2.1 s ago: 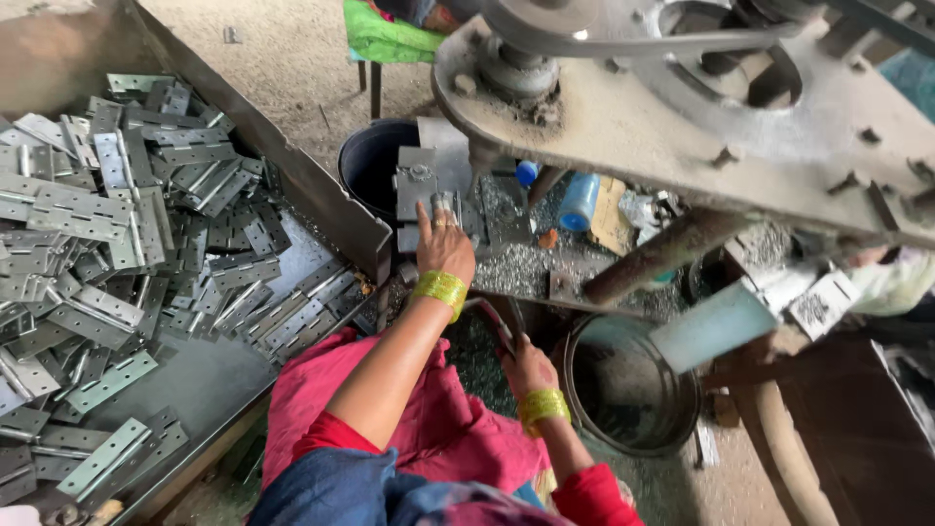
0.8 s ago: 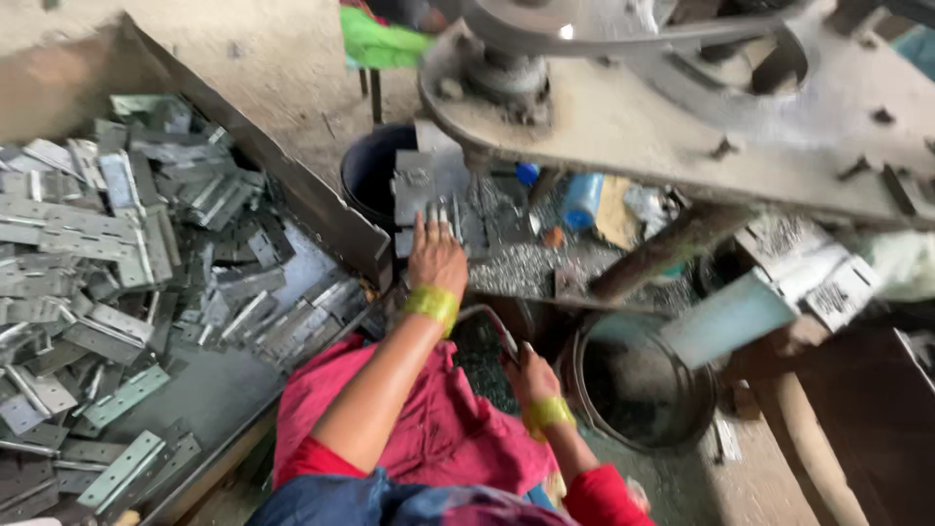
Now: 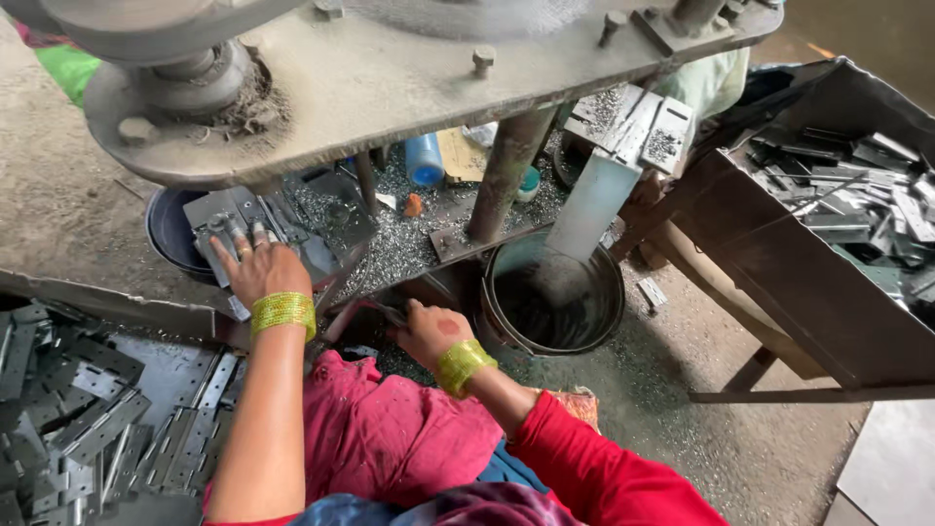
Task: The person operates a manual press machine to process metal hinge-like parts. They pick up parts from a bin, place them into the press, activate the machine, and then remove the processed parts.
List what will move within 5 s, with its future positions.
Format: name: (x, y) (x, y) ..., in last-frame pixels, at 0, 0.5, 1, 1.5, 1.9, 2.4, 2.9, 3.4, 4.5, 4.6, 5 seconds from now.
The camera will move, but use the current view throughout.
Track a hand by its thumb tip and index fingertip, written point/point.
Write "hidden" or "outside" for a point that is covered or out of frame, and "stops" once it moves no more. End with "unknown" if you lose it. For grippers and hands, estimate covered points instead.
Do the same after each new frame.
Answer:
bent metal lever handle: (383, 310) (387, 303) (386, 293) (386, 289) (408, 304) (374, 263) (345, 279) (369, 258) (373, 256) (376, 253) (373, 260)
steel hinge: (251, 225) (254, 219) (248, 197) (248, 199) (255, 195) (265, 199) stops
left hand: (286, 253)/(274, 246) (284, 235)/(269, 210) (288, 228)/(277, 213) (296, 230)/(287, 221) (291, 218)/(270, 200) (179, 481)/(164, 477) (198, 522)/outside outside outside outside outside
right hand: (400, 341)/(421, 327) (410, 328)/(422, 325) (399, 313)/(419, 297) (405, 303)/(428, 289) (426, 324)/(440, 309) (411, 257)/(422, 242) (399, 250)/(389, 236) (414, 224)/(402, 209) (421, 222)/(419, 212) (420, 220)/(419, 210) (428, 232)/(424, 221)

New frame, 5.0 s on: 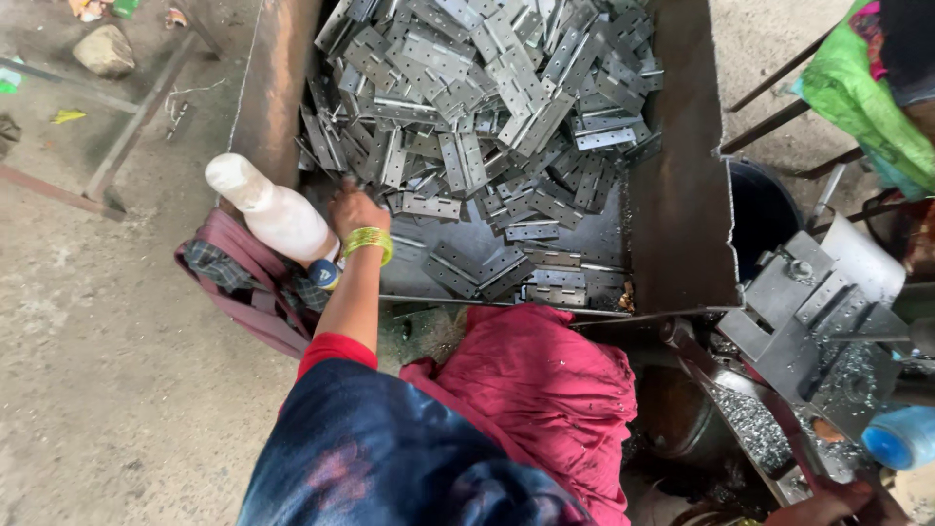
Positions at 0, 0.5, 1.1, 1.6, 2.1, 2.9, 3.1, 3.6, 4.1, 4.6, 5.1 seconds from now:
bent metal lever handle: (785, 421) (788, 420) (772, 420) (806, 446) (806, 446) (734, 426) (724, 413) (680, 435) (680, 441) stops
steel hinge: hidden hidden (453, 227) (630, 387) (612, 392) (755, 322) (777, 313) (777, 313) (791, 301) (800, 283) (817, 282)
left hand: (382, 204)/(348, 177) (482, 254)/(480, 242) (458, 225)/(454, 208) (641, 399)/(649, 374) (605, 423)/(612, 364) (751, 375)/(753, 348) (763, 353)/(746, 335) (782, 363)/(762, 322) (769, 342)/(767, 325) (764, 328)/(782, 305) (790, 321)/(798, 294)
right hand: (850, 489)/(857, 478) (838, 467)/(840, 476) (784, 456)/(789, 461) (611, 421)/(652, 387) (615, 414)/(616, 392) (745, 471)/(757, 457) (720, 452)/(744, 442) (670, 460)/(687, 466) (663, 460)/(677, 473) stops

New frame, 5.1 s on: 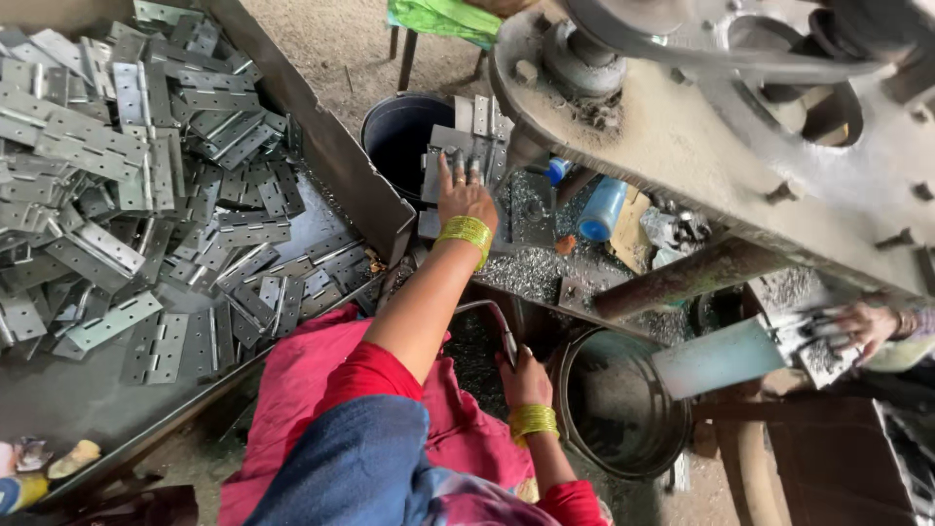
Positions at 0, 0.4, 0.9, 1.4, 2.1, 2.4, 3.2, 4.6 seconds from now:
bent metal lever handle: (504, 330) (512, 289) (537, 283) (514, 289) (505, 317) (510, 298) (505, 319) (497, 261)
steel hinge: hidden (486, 216) (489, 203) (477, 195) (477, 184) (478, 168) (475, 161) (492, 160)
left hand: (485, 195)/(481, 173) (476, 244)/(479, 220) (512, 224)/(503, 213) (494, 228)/(479, 223) (496, 211)/(480, 186) (484, 204)/(474, 204) (474, 203)/(481, 173) (275, 296)/(255, 294)
right hand: (498, 353)/(515, 353) (523, 300)/(550, 281) (536, 283)/(544, 278) (522, 300)/(541, 289) (509, 338)/(526, 333) (517, 326)/(536, 324) (502, 347)/(518, 343) (520, 275)/(531, 276)

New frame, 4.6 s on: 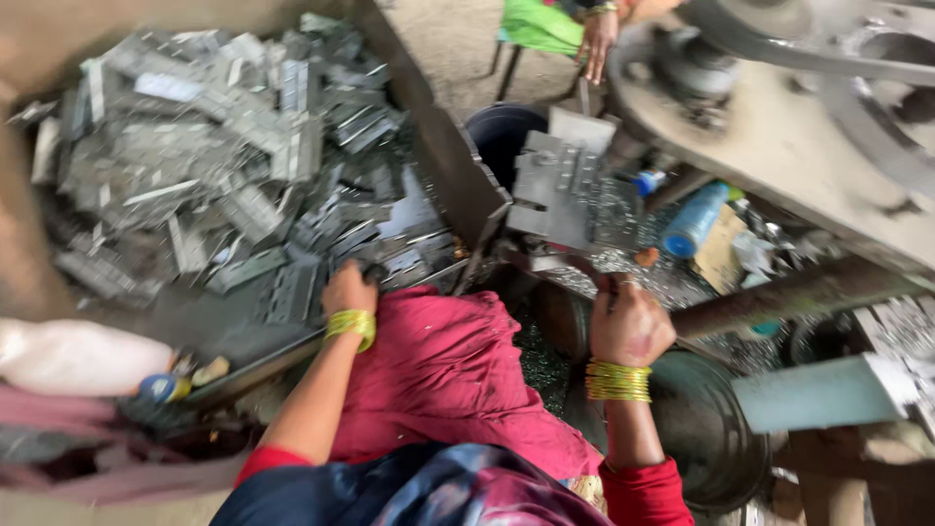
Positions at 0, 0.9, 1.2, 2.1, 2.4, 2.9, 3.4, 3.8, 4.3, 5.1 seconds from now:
bent metal lever handle: (581, 266) (589, 289) (586, 286) (579, 296) (570, 308) (569, 316) (568, 332) (571, 319) (583, 300) (582, 286)
steel hinge: (365, 272) (561, 225) (564, 221) (559, 223) (559, 208) (562, 192) (568, 180) (569, 169) hidden hidden
left hand: (372, 275)/(356, 271) (557, 269)/(571, 242) (562, 255)/(579, 234) (563, 262)/(549, 250) (558, 243)/(547, 236) (567, 230)/(558, 214) (560, 222)/(555, 205) (563, 210)/(560, 190) (564, 265)/(554, 227) (555, 256)/(546, 234)
right hand: (603, 281)/(614, 284) (593, 308)/(600, 309) (592, 308)/(599, 310) (578, 329)/(602, 315) (569, 342)/(588, 333) (572, 338)/(587, 345) (566, 352)/(579, 352) (566, 346)/(587, 355) (591, 318)/(614, 301) (591, 302)/(615, 294)

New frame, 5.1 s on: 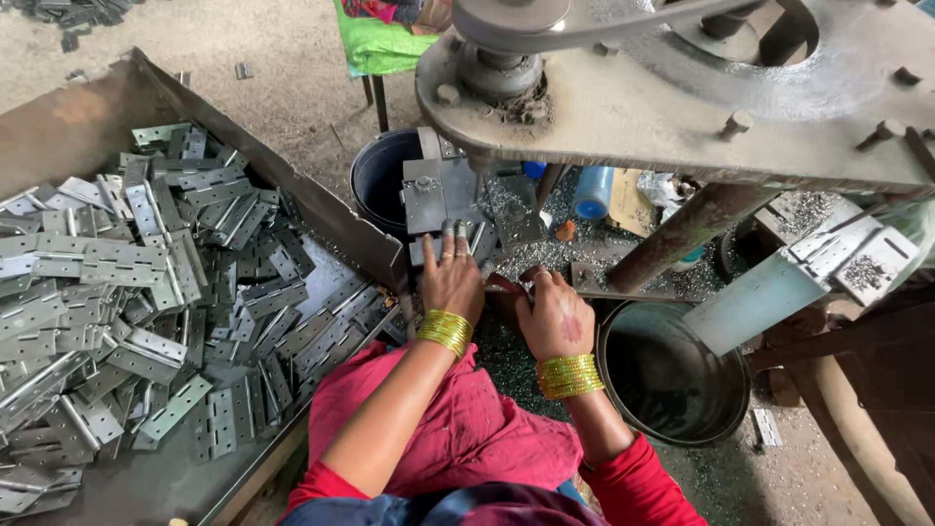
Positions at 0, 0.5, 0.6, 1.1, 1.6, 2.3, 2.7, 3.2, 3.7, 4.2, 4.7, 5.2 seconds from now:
bent metal lever handle: (505, 285) (509, 292) (511, 296) (510, 301) (517, 306) (524, 333) (528, 316) (491, 281) (480, 287) (474, 286) (478, 285) (502, 289)
steel hinge: (470, 240) (473, 224) (471, 220) (456, 206) (451, 191) (451, 177) (460, 190) stops
steel hinge: hidden hidden hidden hidden hidden hidden hidden hidden (343, 302) (317, 308) (333, 314) (460, 243)
left hand: (476, 263)/(461, 245) (490, 248)/(464, 236) (488, 240)/(465, 224) (479, 232)/(457, 206) (463, 221)/(458, 203) (471, 216)/(459, 201) (464, 264)/(464, 227) (361, 314)/(331, 307) (336, 322)/(319, 311) (305, 319)/(306, 301) (316, 306)/(320, 296) (476, 273)/(466, 257)
right hand: (519, 297)/(538, 280) (518, 309)/(532, 291) (521, 318)/(539, 303) (516, 327)/(534, 325) (524, 339)/(545, 334) (530, 354)/(545, 340) (534, 351)/(551, 343) (511, 290)/(520, 284) (493, 298)/(500, 281) (490, 293)/(496, 283) (493, 298)/(496, 287) (508, 319)/(518, 307)

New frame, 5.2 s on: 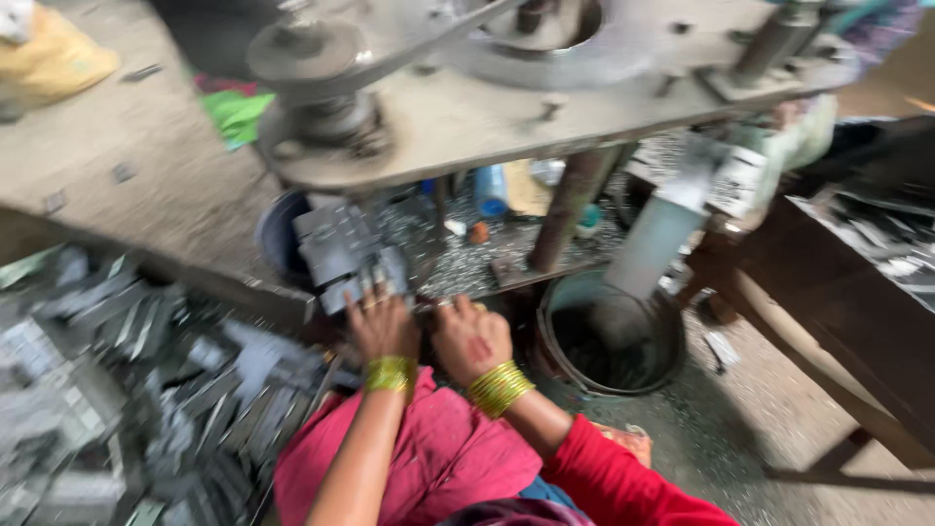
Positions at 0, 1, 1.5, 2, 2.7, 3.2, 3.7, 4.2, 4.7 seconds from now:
bent metal lever handle: (428, 308) (452, 320) (453, 320) (454, 323) (461, 336) (434, 315) (440, 313) (438, 313) (446, 322)
steel hinge: (380, 278) (364, 249) (354, 237) (351, 229) (349, 220) hidden hidden hidden hidden
steel hinge: hidden hidden hidden hidden hidden (389, 280) (403, 256) (388, 268) (373, 258)
left hand: (404, 301)/(390, 289) (389, 270)/(379, 270) (382, 267)/(373, 259) (375, 254)/(364, 237) (372, 257)/(366, 242) (401, 303)/(395, 289) (418, 272)/(404, 258) (400, 289)/(385, 280) (405, 271)/(376, 267)
right hand: (442, 334)/(448, 320) (467, 348)/(483, 340) (467, 348)/(482, 334) (470, 351)/(482, 342) (472, 362)/(484, 351) (451, 328)/(460, 313) (453, 324)/(458, 312) (444, 329)/(450, 303) (465, 353)/(473, 328)

